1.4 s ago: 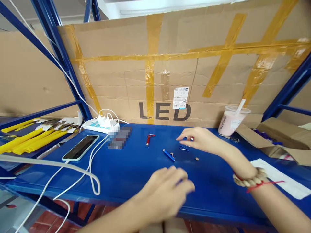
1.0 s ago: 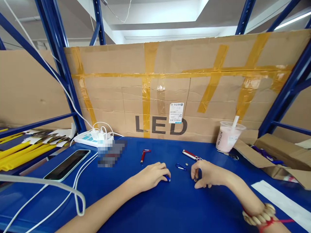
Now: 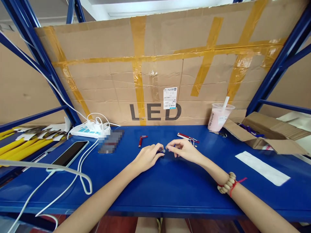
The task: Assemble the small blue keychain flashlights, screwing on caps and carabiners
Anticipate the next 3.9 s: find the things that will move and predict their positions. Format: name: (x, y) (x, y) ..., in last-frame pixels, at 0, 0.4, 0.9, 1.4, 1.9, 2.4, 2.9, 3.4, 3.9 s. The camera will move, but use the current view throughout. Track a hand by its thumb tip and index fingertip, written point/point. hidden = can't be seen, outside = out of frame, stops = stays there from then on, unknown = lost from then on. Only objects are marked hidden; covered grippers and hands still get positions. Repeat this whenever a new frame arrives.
blue flashlight body: (161, 151) (160, 150) (158, 146) (157, 144) (156, 145) (159, 147) (159, 150) (159, 150) (156, 144)
silver button battery: (180, 145) (180, 145) (180, 145) (180, 145) (175, 144) (167, 143) (164, 149) (163, 149) hidden
left hand: (163, 153)/(163, 151) (163, 152)/(164, 150) (159, 147)/(161, 145) (158, 145)/(160, 145) (157, 145)/(159, 140) (163, 148)/(162, 146) (164, 150)/(164, 147) (163, 150)/(164, 148) (158, 145)/(159, 142)
right hand: (165, 147)/(166, 150) (166, 145)/(167, 146) (190, 129)/(189, 129) (182, 145)/(180, 145) (178, 146)/(178, 147) (169, 144)/(167, 143) (168, 150)/(164, 150) (166, 147)/(167, 145) (191, 143)/(195, 142)

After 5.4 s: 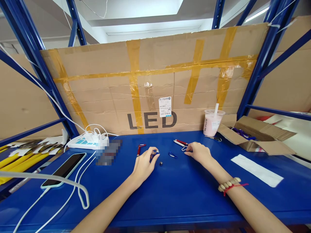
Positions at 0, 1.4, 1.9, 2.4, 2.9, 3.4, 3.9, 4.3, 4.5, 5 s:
blue flashlight body: (154, 154) (157, 158) (156, 159) (154, 154) (154, 154) (155, 155) (156, 156) (155, 159) (154, 157) (155, 160)
small flashlight end cap: (161, 164) (161, 164) (161, 164) (161, 164) (160, 163) (161, 164) (162, 164) (162, 162) (163, 157) (165, 157)
silver button battery: hidden (166, 148) (160, 157) hidden hidden hidden hidden hidden hidden hidden
left hand: (157, 153)/(158, 151) (162, 159)/(160, 156) (161, 159)/(160, 156) (158, 154)/(157, 153) (158, 155)/(158, 154) (159, 156)/(157, 155) (158, 156)/(158, 156) (158, 156)/(157, 156) (157, 155)/(156, 156) (159, 157)/(158, 160)
right hand: (187, 152)/(188, 151) (166, 148)/(165, 150) (161, 158)/(161, 159) (163, 160)/(160, 160) (162, 165)/(158, 165) (163, 165)/(160, 165) (164, 165)/(160, 165) (164, 162)/(160, 163) (165, 157)/(161, 159) (166, 156)/(164, 157)

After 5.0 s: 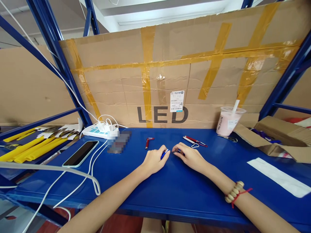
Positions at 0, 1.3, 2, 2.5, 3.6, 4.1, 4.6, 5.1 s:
blue flashlight body: (164, 154) (164, 153) (169, 154) (170, 161) (169, 153) stops
small flashlight end cap: (174, 152) (174, 154) (173, 153) (174, 160) (173, 152) stops
left hand: (168, 151)/(167, 154) (168, 151)/(167, 153) (171, 154)/(173, 158) (172, 159)/(174, 162) (171, 152)/(174, 153) stops
right hand: (176, 151)/(173, 152) (173, 153)/(174, 154) (172, 153)/(175, 154) (172, 161)/(176, 161) (172, 151)/(174, 155) (176, 152)/(172, 150) stops

